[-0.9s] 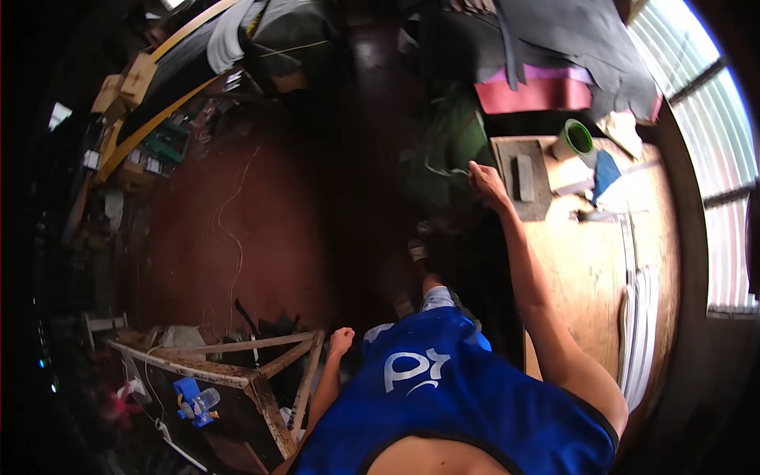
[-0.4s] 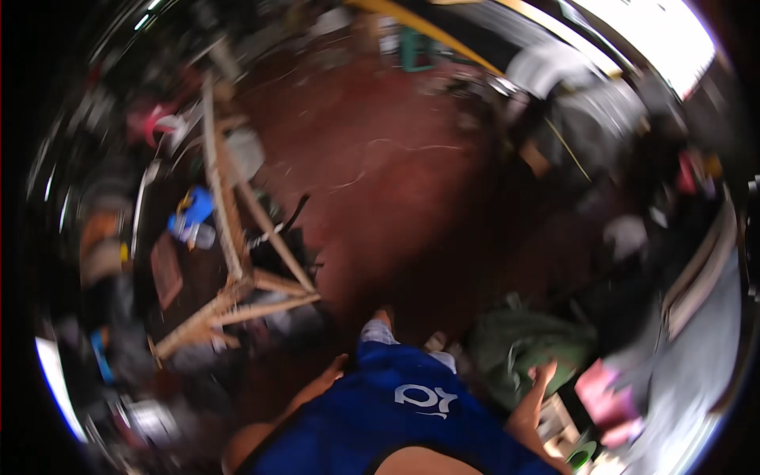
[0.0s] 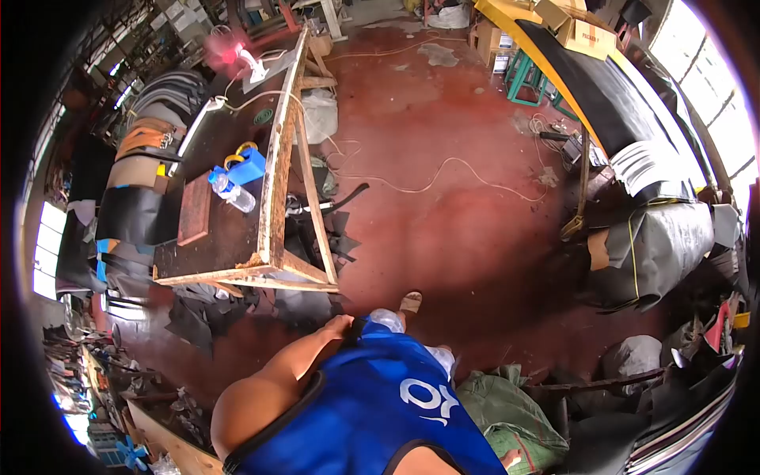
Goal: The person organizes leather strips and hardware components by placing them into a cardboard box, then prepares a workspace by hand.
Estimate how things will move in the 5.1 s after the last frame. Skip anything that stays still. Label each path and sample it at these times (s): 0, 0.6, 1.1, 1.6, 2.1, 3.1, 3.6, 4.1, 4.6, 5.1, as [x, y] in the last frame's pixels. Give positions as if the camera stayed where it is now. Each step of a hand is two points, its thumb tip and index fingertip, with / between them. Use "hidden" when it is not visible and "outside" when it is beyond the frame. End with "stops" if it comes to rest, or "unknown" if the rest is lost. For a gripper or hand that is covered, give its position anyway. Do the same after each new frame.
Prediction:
small yellow and dark hand tool: hidden hidden hidden [225, 194] [204, 206] [248, 264] [239, 284] [236, 282] [231, 282] [226, 280]
left hand: [355, 333]/[355, 327] [415, 339]/[416, 336] [276, 263]/[282, 266] [233, 187]/[223, 192] [210, 212]/[209, 214] [242, 271]/[251, 268] [234, 287]/[243, 282] [233, 292]/[241, 286] [229, 295]/[235, 289] [224, 296]/[228, 289]
right hand: [515, 445]/[517, 442] [526, 396]/[524, 393] [458, 331]/[455, 330] [376, 248]/[380, 244] [284, 232]/[283, 227] [258, 265]/[248, 258] [232, 287]/[229, 277] [227, 290]/[220, 282] [221, 293]/[218, 284] [217, 293]/[214, 284]

